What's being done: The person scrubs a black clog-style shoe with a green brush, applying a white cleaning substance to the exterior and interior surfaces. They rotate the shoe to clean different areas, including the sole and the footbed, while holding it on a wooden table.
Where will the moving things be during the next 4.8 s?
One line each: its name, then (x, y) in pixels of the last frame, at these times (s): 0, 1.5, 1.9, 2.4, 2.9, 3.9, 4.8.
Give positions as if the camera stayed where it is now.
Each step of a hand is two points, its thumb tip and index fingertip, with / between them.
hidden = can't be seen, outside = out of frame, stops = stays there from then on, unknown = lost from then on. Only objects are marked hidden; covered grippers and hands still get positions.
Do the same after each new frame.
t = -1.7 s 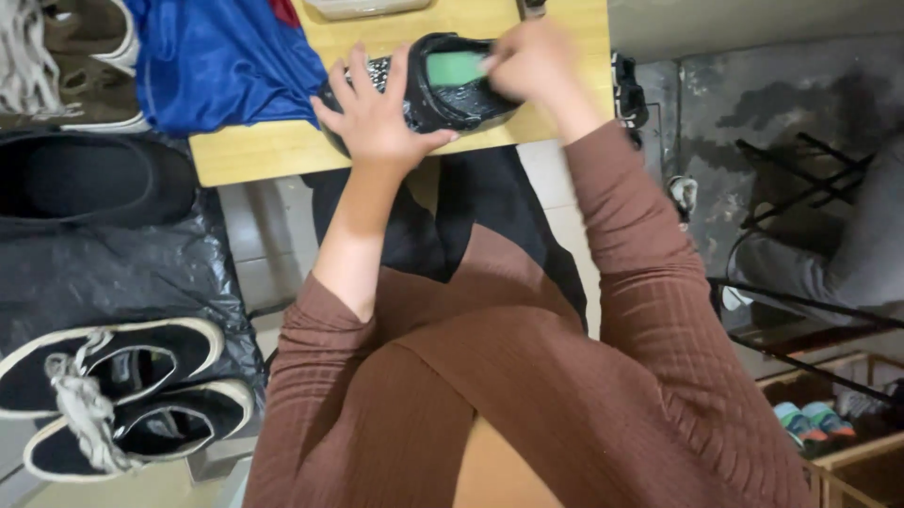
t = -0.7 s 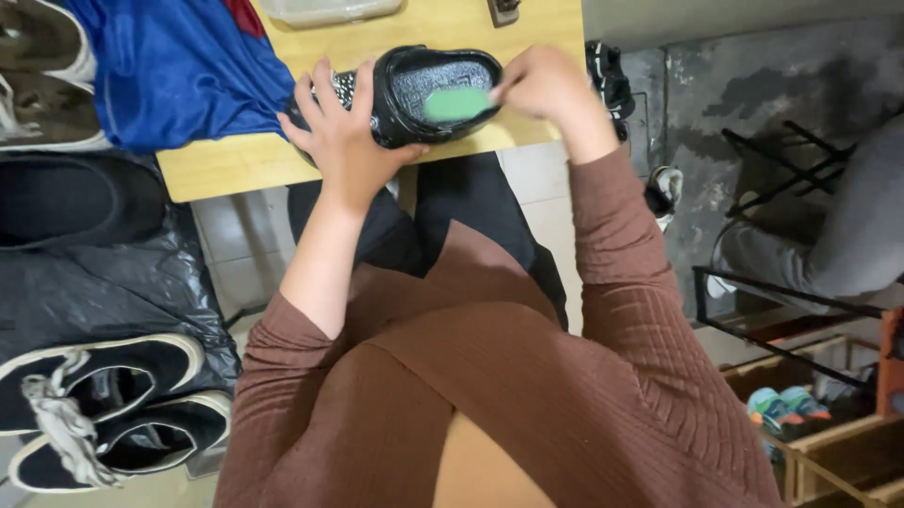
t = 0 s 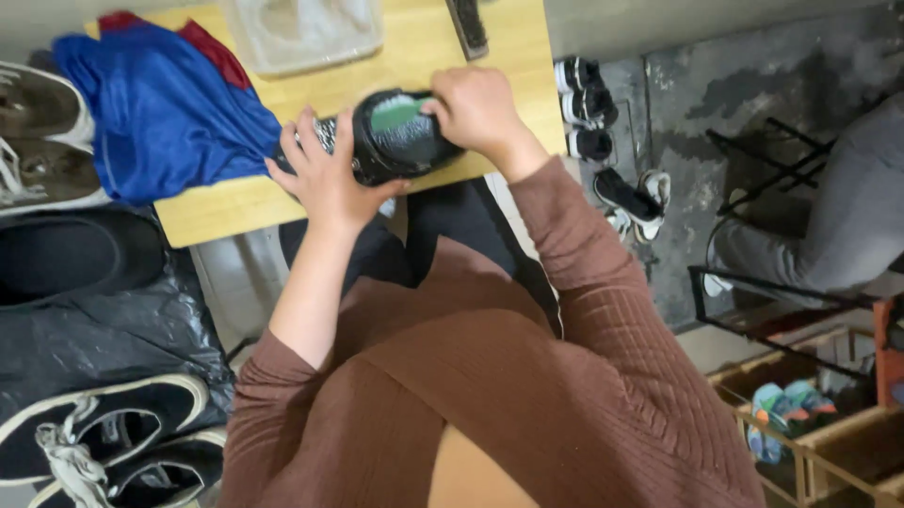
green scrub brush: (407, 109) (439, 85) (431, 92) (476, 89) (459, 118) (442, 115) (365, 13)
left hand: (407, 185)/(347, 110) (399, 191)/(348, 113) (398, 191)/(347, 112) (407, 185)/(345, 116) (400, 191)/(347, 110) (406, 184)/(346, 113) (346, 219)/(261, 136)
right hand: (422, 101)/(446, 104) (470, 95)/(469, 103) (449, 101)/(467, 121) (500, 98)/(498, 98) (472, 124)/(482, 128) (454, 112)/(493, 126) (386, 7)/(403, 22)

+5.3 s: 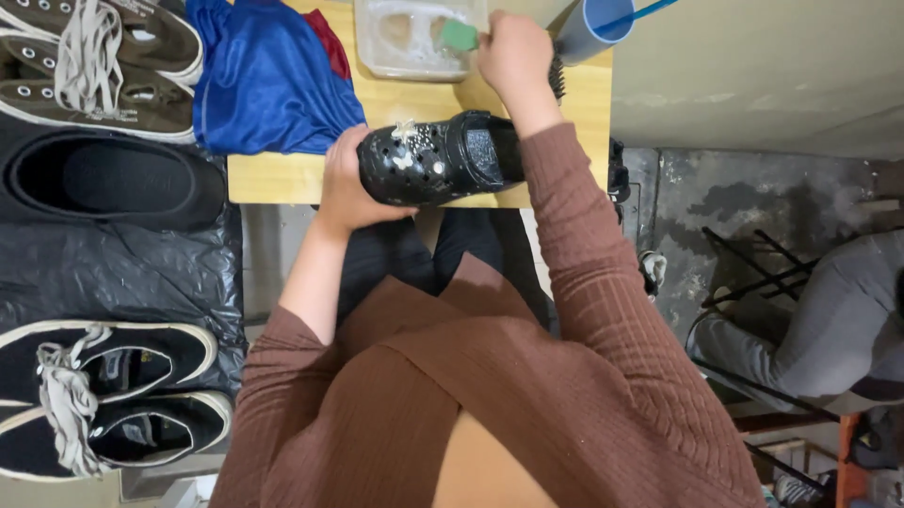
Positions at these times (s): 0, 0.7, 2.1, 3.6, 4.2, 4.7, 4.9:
black clog with charms: (441, 158) (429, 133) (427, 129) stops
green scrub brush: (468, 38) (496, 50) (531, 127) (491, 161) (471, 154) (491, 152) (535, 136)
left hand: (417, 208)/(378, 132) (384, 165)/(348, 134) (386, 150)/(346, 108) stops
right hand: (485, 34)/(494, 47) (516, 41)/(516, 57) (529, 156)/(523, 158) (497, 190)/(493, 202) (483, 176)/(482, 197) (495, 185)/(495, 188) (532, 167)/(529, 167)

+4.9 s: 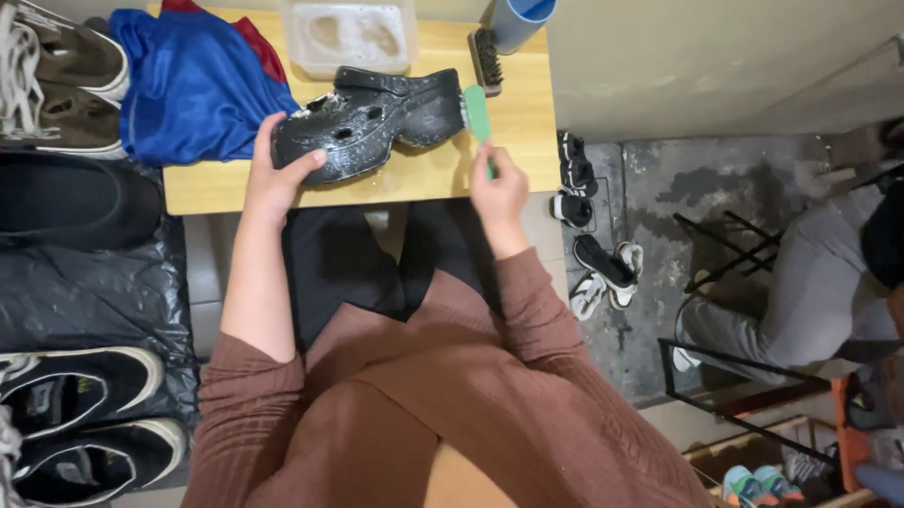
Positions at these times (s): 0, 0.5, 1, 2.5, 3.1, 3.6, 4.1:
green scrub brush: (479, 123) (402, 145) (345, 166) (446, 140) (469, 101) (441, 114) (455, 122)
right hand: (479, 154)/(478, 155) (415, 172)/(416, 185) (363, 194)/(367, 198) (458, 168)/(459, 185) (474, 127)/(472, 131) (445, 140)/(439, 150) (449, 153)/(448, 152)

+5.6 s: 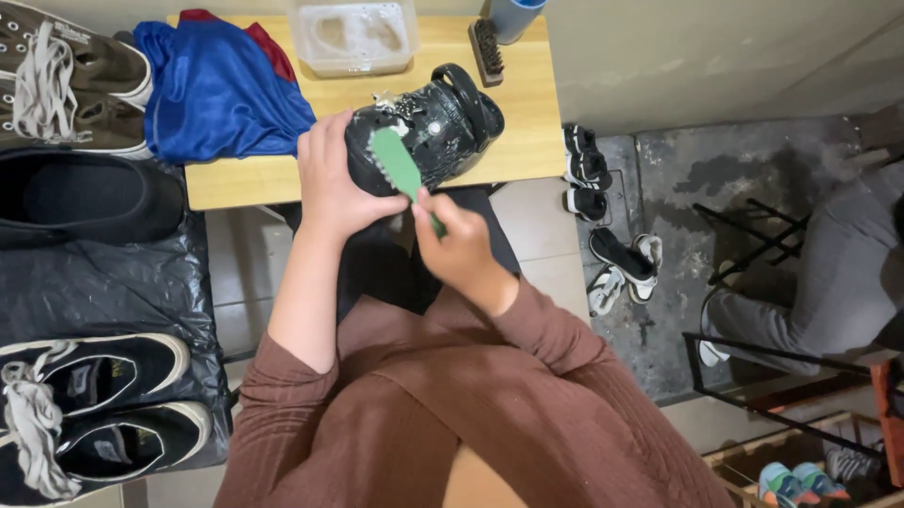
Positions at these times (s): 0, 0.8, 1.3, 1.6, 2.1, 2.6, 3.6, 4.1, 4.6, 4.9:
black clog with charms: (424, 134) (412, 142) (398, 164) (411, 157) (410, 155) (412, 142) (400, 131) (391, 126) (380, 119) (390, 129)
green scrub brush: (403, 172) (391, 121) (392, 113) (424, 103) (461, 108) (448, 141) (424, 121) (443, 168) (394, 171) (528, 105)
left hand: (408, 197)/(352, 114) (396, 210)/(318, 108) (389, 211)/(331, 111) (388, 212)/(345, 120) (384, 204)/(372, 135) (382, 201)/(359, 118) (376, 191)/(334, 103) (366, 185)/(318, 98) (358, 187)/(305, 100) (355, 191)/(307, 111)
right hand: (415, 208)/(417, 217) (405, 151)/(421, 161) (408, 127)/(413, 136) (441, 115)/(445, 126) (478, 116)/(481, 128) (458, 181)/(461, 169) (437, 161)/(437, 145) (457, 193)/(455, 183) (418, 196)/(413, 184) (529, 139)/(527, 141)

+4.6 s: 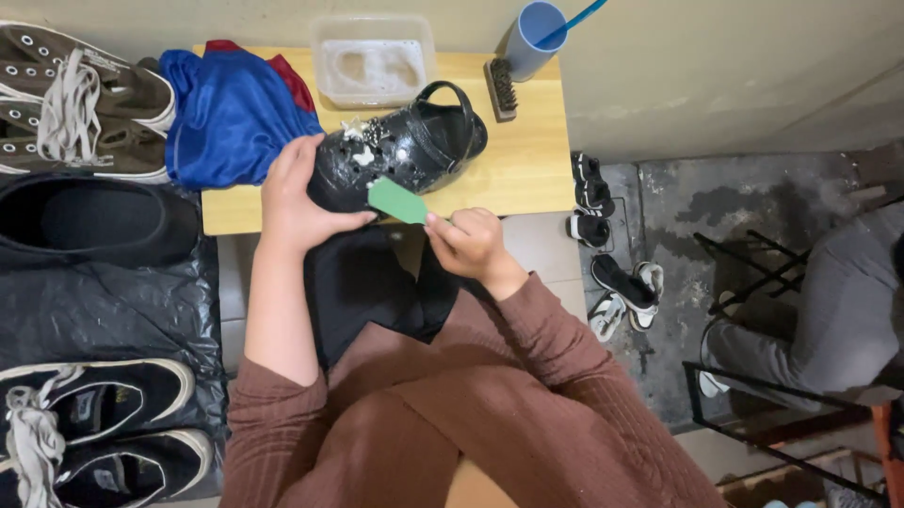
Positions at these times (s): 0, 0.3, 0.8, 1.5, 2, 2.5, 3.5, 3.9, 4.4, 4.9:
black clog with charms: (397, 155) (405, 164) (412, 167) (421, 158) (411, 163) stops
green scrub brush: (408, 206) (541, 145) (499, 165) (492, 161) (445, 164) (443, 159) (426, 167) (429, 165) (436, 164) (444, 163)
left hand: (372, 220)/(324, 136) (368, 223)/(325, 145) (359, 218)/(338, 139) (437, 168)/(433, 140) (382, 208)/(324, 123) (382, 222)/(328, 141) stops
right hand: (431, 231)/(427, 220) (541, 178)/(538, 179) (511, 178)/(511, 175) (510, 170)/(508, 167) (462, 179)/(461, 174) (452, 165)/(450, 162) (419, 169)/(419, 172) (422, 171)/(421, 168) (425, 171)/(430, 169) (431, 177)/(443, 173)

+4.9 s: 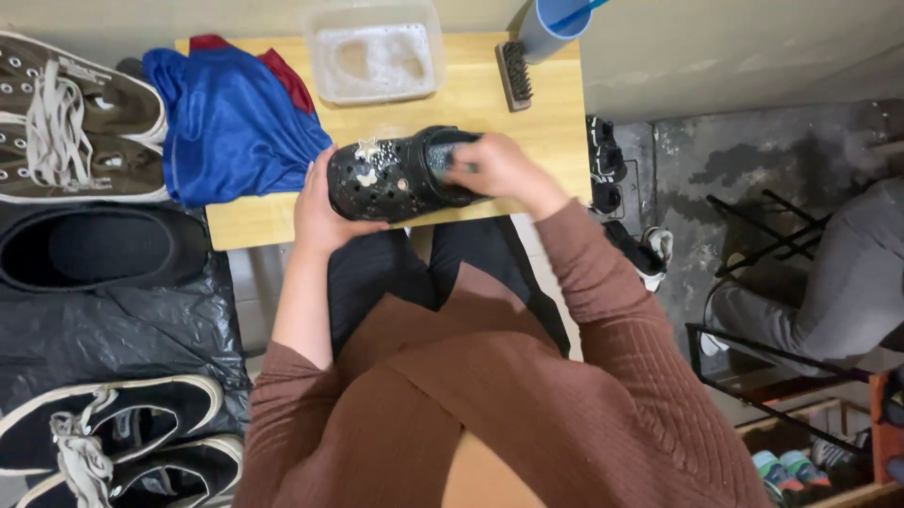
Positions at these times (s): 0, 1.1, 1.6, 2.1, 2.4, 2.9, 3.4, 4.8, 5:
green scrub brush: (453, 165) (468, 152) (470, 170) (489, 108) (420, 60) (434, 66) (502, 106) (472, 154) (466, 161)
right hand: (440, 180)/(452, 175) (483, 155)/(494, 153) (485, 169)/(523, 169) (514, 101)/(542, 113) (439, 69)/(456, 74) (450, 87)/(467, 81) (522, 126)/(558, 129) (486, 162)/(489, 148) (473, 170)/(478, 157)

